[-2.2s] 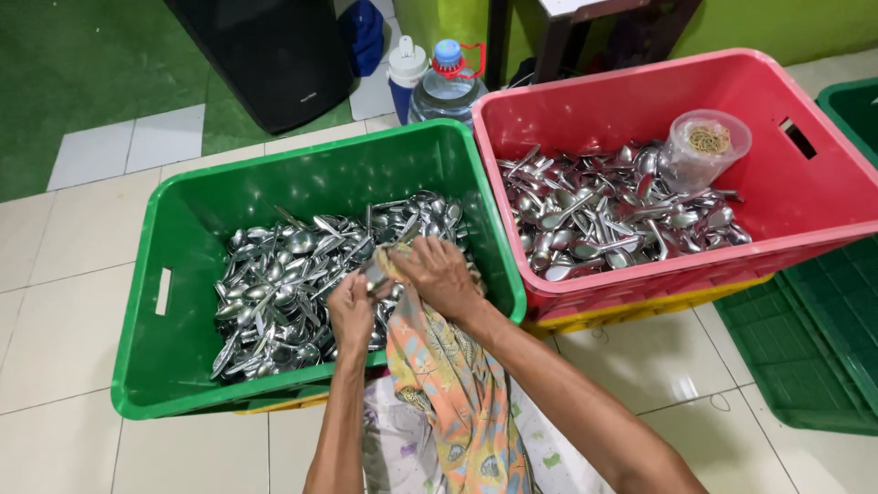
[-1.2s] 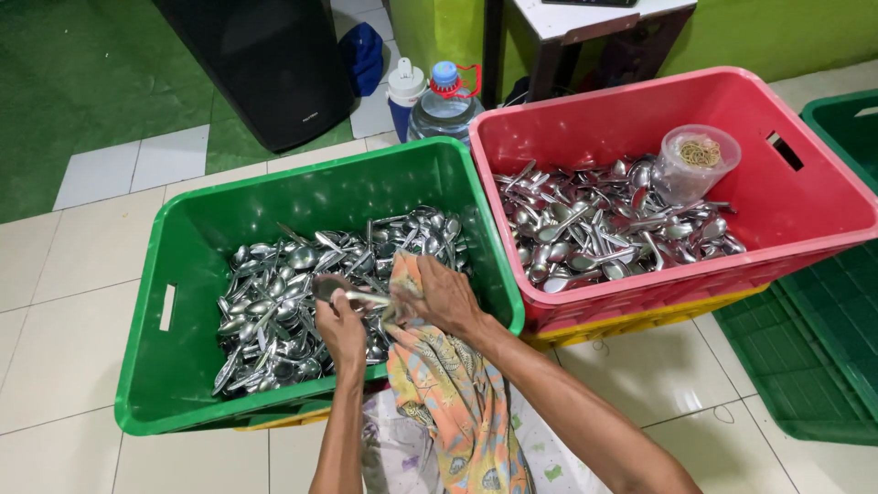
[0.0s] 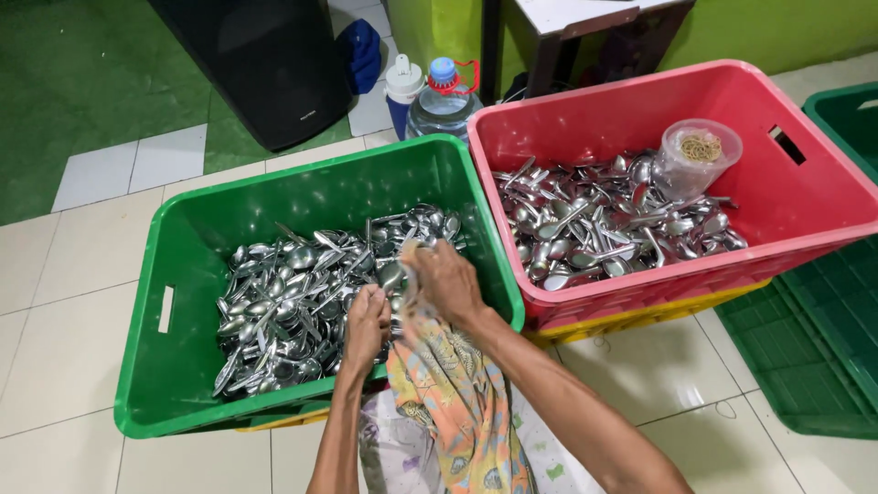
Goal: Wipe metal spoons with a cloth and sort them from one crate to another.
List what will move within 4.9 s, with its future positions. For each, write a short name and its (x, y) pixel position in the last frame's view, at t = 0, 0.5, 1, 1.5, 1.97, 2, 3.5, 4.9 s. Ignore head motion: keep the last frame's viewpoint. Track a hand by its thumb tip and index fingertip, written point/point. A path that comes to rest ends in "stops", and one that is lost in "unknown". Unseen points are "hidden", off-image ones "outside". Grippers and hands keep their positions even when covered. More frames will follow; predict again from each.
orange patterned cloth: (450, 384) (452, 385) (451, 387) (455, 389) (457, 386) (457, 386) (455, 409) (457, 418)
metal spoon: (390, 281) (392, 284) (396, 288) (402, 281) (421, 277) (423, 276) (437, 226) hidden
left hand: (380, 293)/(390, 302) (403, 301)/(405, 294) (403, 300)/(383, 269) (401, 290)/(394, 264) (408, 299)/(399, 262) (409, 298)/(400, 263) (412, 228)/(421, 225) (291, 283)/(282, 277)
right hand: (418, 274)/(409, 259) (416, 261)/(422, 256) (423, 261)/(419, 270) (404, 278)/(401, 292) (423, 278)/(410, 285) (423, 278)/(411, 287) (417, 321)/(418, 316) (426, 339)/(439, 332)

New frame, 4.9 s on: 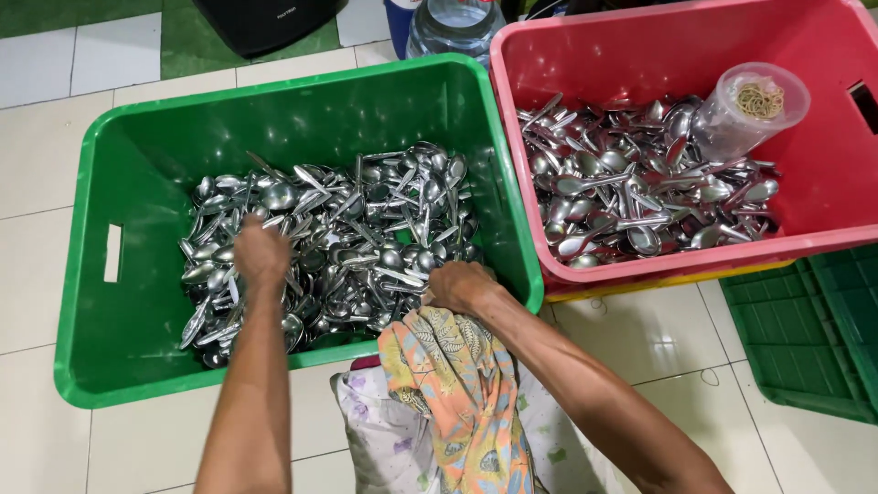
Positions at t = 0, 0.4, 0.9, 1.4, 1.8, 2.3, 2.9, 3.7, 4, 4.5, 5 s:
orange patterned cloth: (456, 394) (456, 393) (462, 395) (459, 385) (458, 376) (473, 380) (467, 371) (469, 364) (469, 364) (467, 364) (463, 374)
metal spoon: hidden hidden hidden hidden hidden hidden (411, 244) hidden hidden hidden (442, 291)
left hand: (271, 232)/(261, 224) (266, 249)/(264, 255) (239, 262)/(239, 260) (294, 278)/(276, 271) (316, 270)/(317, 269) (428, 264)/(432, 275) (394, 254)/(405, 261) (418, 261)/(419, 268) (441, 266)/(435, 262) (438, 270)/(430, 272) (444, 270)/(442, 282)
right hand: (426, 309)/(440, 300) (427, 311)/(438, 301) (429, 309)/(446, 296) (427, 308)/(441, 299) (426, 271)/(431, 261) (438, 227)/(445, 217) (434, 229)/(437, 209) (455, 209)/(450, 201) (437, 222)/(442, 220) (448, 211)/(449, 196) (425, 220)/(430, 210)

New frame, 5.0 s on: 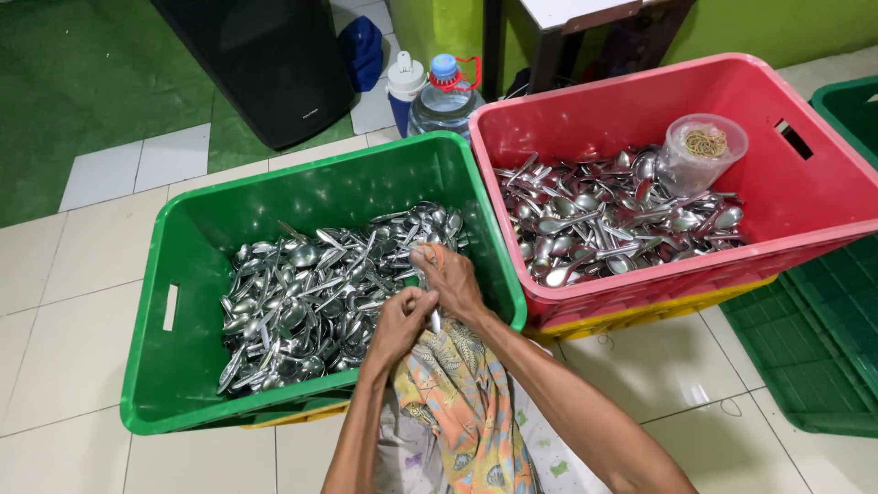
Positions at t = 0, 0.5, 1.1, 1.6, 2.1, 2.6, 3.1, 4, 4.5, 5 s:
orange patterned cloth: (456, 387) (459, 385) (460, 390) (454, 396) (452, 392) (456, 388) (449, 369) (448, 420) (453, 413) (454, 397)
metal spoon: (434, 314) (430, 295) (426, 273) (399, 286) (371, 300) (378, 285) (384, 273) hidden hidden hidden
left hand: (433, 296)/(433, 308) (408, 291)/(414, 304) (412, 288)/(421, 305) (393, 287)/(400, 278) (353, 293)/(355, 286) (373, 300)/(375, 295) (361, 297)/(364, 289) (395, 215)/(396, 203) (361, 298)/(364, 292) (368, 308)/(367, 297)
right hand: (415, 255)/(421, 249) (409, 269)/(413, 258) (413, 263)/(404, 258) (400, 302)/(407, 292) (398, 321)/(396, 318) (397, 292)/(389, 270) (444, 245)/(435, 243) (419, 322)/(431, 313) (429, 333)/(432, 325) (431, 334)/(436, 321)

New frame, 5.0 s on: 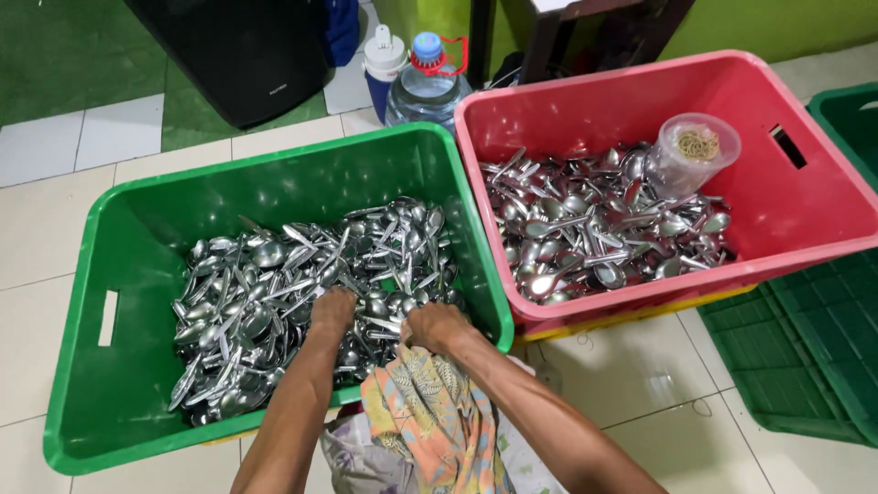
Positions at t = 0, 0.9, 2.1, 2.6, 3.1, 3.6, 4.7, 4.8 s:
orange patterned cloth: (436, 414) (441, 415) (440, 393) (441, 395) (438, 401) (443, 419) (440, 390) (441, 394)
metal spoon: hidden (353, 265) (400, 274) (397, 265) (390, 283) (383, 302) (373, 270) (378, 257)
left hand: (344, 308)/(343, 296) (340, 299)/(348, 295) (373, 316)/(386, 320) (374, 313)/(385, 327) (377, 314)/(381, 331) (369, 316)/(379, 324) (352, 316)/(362, 320) (359, 307)/(378, 314)
right hand: (412, 346)/(418, 331) (410, 298)/(422, 287) (431, 246)/(409, 238) (414, 257)/(389, 261) (426, 251)/(408, 238) (398, 278)/(399, 257) (438, 247)/(441, 249) (428, 246)/(414, 256)

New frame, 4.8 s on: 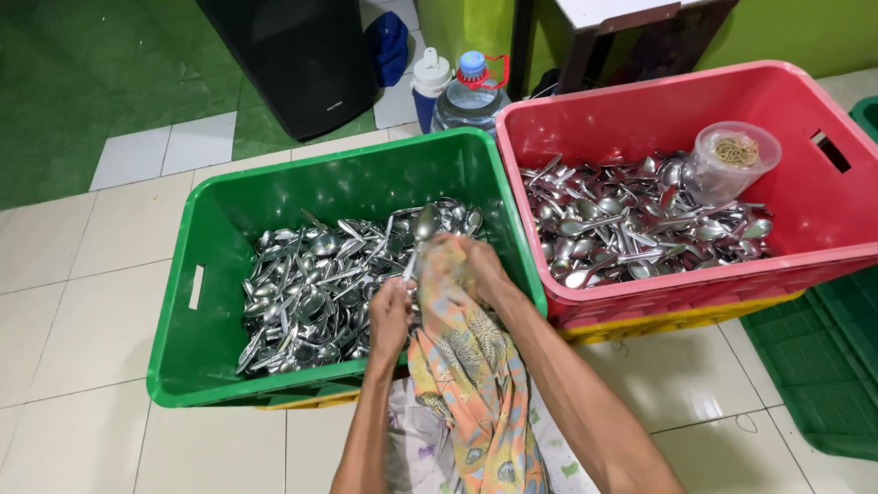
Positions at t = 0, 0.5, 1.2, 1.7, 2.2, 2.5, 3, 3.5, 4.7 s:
orange patterned cloth: (469, 370) (470, 363) (477, 380) (471, 393) (469, 384) (470, 383) (467, 377) (467, 397) (471, 389)
metal spoon: (418, 240) (426, 243) (458, 244) (438, 262) (418, 278) (407, 288) (402, 294) (397, 301) (413, 291)
left hand: (400, 283)/(416, 291) (417, 284)/(428, 298) (454, 295)/(443, 320) (378, 294)/(389, 286) (394, 287)/(407, 287) (400, 287)/(413, 294) (396, 286)/(407, 287) (405, 300)/(400, 291) (420, 299)/(413, 293)
right hand: (462, 235)/(450, 245) (444, 234)/(424, 235) (455, 238)/(455, 241) (415, 296)/(419, 292) (408, 288)/(399, 256) (419, 278)/(408, 248) (430, 261)/(429, 236) (414, 301)/(398, 280) (427, 277)/(425, 268)

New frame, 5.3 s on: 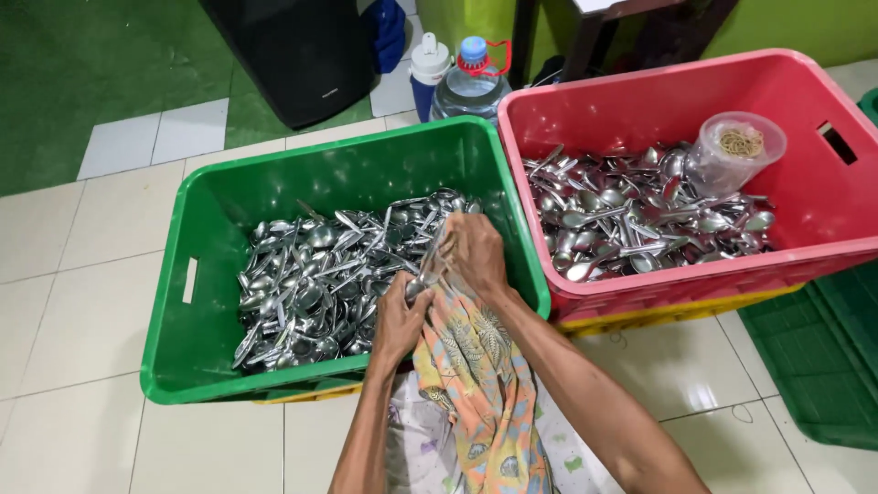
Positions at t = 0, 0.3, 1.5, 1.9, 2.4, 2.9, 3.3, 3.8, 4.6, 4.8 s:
orange patterned cloth: (471, 365) (473, 373) (470, 360) (470, 360) (467, 383) stops
metal spoon: (427, 265) (419, 280) (454, 249) (464, 241) (407, 273) (418, 262) (422, 267) (412, 264) (398, 259) (387, 255)
left hand: (428, 292)/(418, 293) (426, 296)/(419, 296) (438, 287)/(436, 299) (436, 287)/(419, 305) (403, 277)/(404, 275) (405, 281)/(405, 264) (418, 287)/(409, 280) (416, 292)/(409, 281) (390, 282)/(404, 286) (389, 280)/(402, 278)
right hand: (454, 231)/(451, 234) (435, 266)/(416, 248) (469, 223)/(452, 228) (478, 217)/(462, 222) (417, 285)/(413, 273) (417, 270)/(419, 267) (417, 272)/(417, 267) (417, 268)/(419, 270) (403, 303)/(395, 283) (403, 312)/(396, 291)

